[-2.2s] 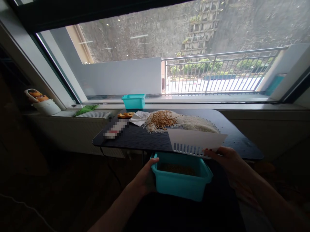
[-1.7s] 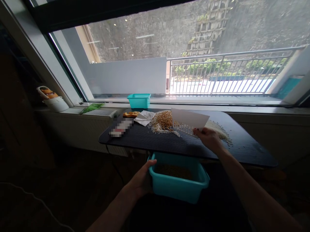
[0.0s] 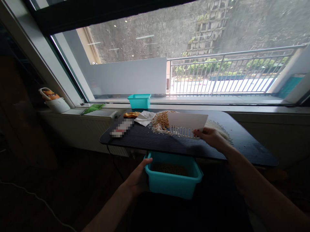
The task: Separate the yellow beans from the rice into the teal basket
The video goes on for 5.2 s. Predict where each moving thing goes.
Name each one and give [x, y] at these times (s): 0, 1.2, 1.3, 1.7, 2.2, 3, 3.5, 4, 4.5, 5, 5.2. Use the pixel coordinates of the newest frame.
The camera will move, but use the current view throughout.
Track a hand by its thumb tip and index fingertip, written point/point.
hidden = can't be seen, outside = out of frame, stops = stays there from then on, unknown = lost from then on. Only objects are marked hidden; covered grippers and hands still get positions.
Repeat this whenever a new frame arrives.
teal basket with green beans: [173, 175] [172, 174] [172, 174] [171, 174] [172, 174] [174, 175] [160, 171] [166, 172] [176, 171] [156, 167] [156, 167]
white slotted plastic scraper: [187, 125] [198, 125] [194, 125] [192, 129] [188, 128] [180, 123] [154, 121] [167, 123] [172, 126] [163, 122] [167, 121]
left hand: [152, 157]/[161, 161] [151, 157]/[160, 161] [151, 157]/[160, 161] [151, 157]/[159, 160] [152, 157]/[160, 160] [152, 157]/[161, 161] [144, 156]/[152, 157] [150, 157]/[157, 159] [155, 156]/[163, 159] [138, 153]/[146, 157] [138, 152]/[146, 158]
right hand: [193, 130]/[194, 134] [198, 135]/[197, 138] [195, 135]/[194, 138] [194, 138]/[195, 141] [191, 136]/[192, 140] [183, 132]/[183, 136] [157, 129]/[158, 133] [170, 131]/[171, 136] [176, 135]/[177, 140] [171, 130]/[173, 135] [173, 128]/[177, 134]

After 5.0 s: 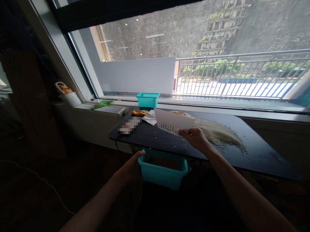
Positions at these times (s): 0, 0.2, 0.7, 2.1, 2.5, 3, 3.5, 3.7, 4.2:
teal basket with green beans: [163, 168] [163, 168] [164, 168] [207, 190] [184, 179] [181, 176] stops
white slotted plastic scraper: [172, 122] [177, 122] [169, 134] [251, 150] [204, 129] [200, 130] [200, 131] [200, 131] [195, 140]
left hand: [146, 152]/[153, 157] [145, 151]/[153, 157] [147, 152]/[154, 157] [179, 164]/[188, 169] [163, 160]/[169, 164] [161, 159]/[168, 162] stops
right hand: [181, 132]/[182, 137] [183, 130]/[186, 136] [178, 141]/[178, 144] [262, 165]/[261, 170] [212, 136]/[209, 140] [209, 136]/[206, 140] [211, 139]/[207, 142] [210, 139]/[206, 142] [209, 148]/[206, 153]

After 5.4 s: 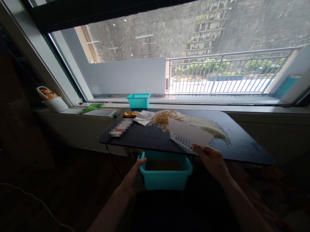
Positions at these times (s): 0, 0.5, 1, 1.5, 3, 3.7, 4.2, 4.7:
teal basket with green beans: [165, 170] [170, 172] [170, 172] [165, 170] [173, 172] [169, 172] [168, 171] [170, 173]
white slotted plastic scraper: [189, 136] [192, 131] [187, 130] [172, 132] [186, 127] [186, 128] [177, 133] [191, 127]
right hand: [193, 146]/[191, 147] [195, 142]/[193, 144] [192, 141]/[190, 143] [181, 140]/[179, 142] [192, 136]/[190, 139] [192, 138]/[190, 141] [188, 140]/[186, 144] [197, 134]/[195, 139]

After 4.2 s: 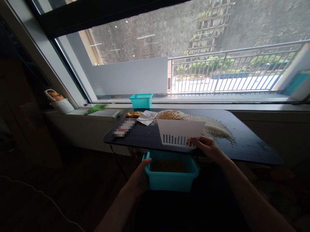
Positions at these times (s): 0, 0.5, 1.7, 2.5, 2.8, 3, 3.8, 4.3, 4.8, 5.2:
teal basket with green beans: [171, 171] [174, 172] [174, 172] [175, 171] [176, 172] [176, 172] [162, 167] [172, 169] [167, 171] [164, 172]
white slotted plastic scraper: [180, 133] [194, 126] [192, 129] [185, 130] [185, 132] [185, 132] [168, 137] [181, 139] [175, 156] [206, 143]
left hand: [151, 158]/[158, 160] [154, 158]/[162, 160] [154, 159]/[161, 160] [155, 158]/[162, 160] [155, 158]/[162, 159] [154, 158]/[161, 159] [144, 158]/[152, 159] [154, 157]/[159, 159] [150, 159]/[156, 159] [146, 162]/[153, 162]
right hand: [192, 139]/[190, 143] [200, 133]/[198, 138] [200, 135]/[198, 139] [193, 137]/[193, 143] [195, 139]/[193, 142] [195, 139]/[193, 143] [177, 145]/[175, 146] [192, 146]/[190, 148] [187, 160]/[187, 165] [213, 149]/[211, 150]

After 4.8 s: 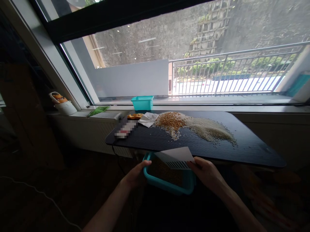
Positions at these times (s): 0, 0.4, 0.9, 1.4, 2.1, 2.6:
teal basket with green beans: [169, 173] [165, 174] [164, 173] [163, 179] [193, 167] [187, 144]
white slotted plastic scraper: [176, 158] [206, 145] [206, 148] [208, 146] [219, 123] [212, 114]
left hand: [151, 161]/[157, 161] [147, 164]/[154, 164] [145, 163]/[151, 164] [143, 167]/[149, 169] [164, 152]/[171, 154] [166, 132]/[172, 136]
right hand: [188, 162]/[188, 167] [213, 151]/[212, 152] [213, 154]/[213, 157] [216, 156]/[216, 155] [231, 134]/[227, 135] [223, 122]/[220, 122]

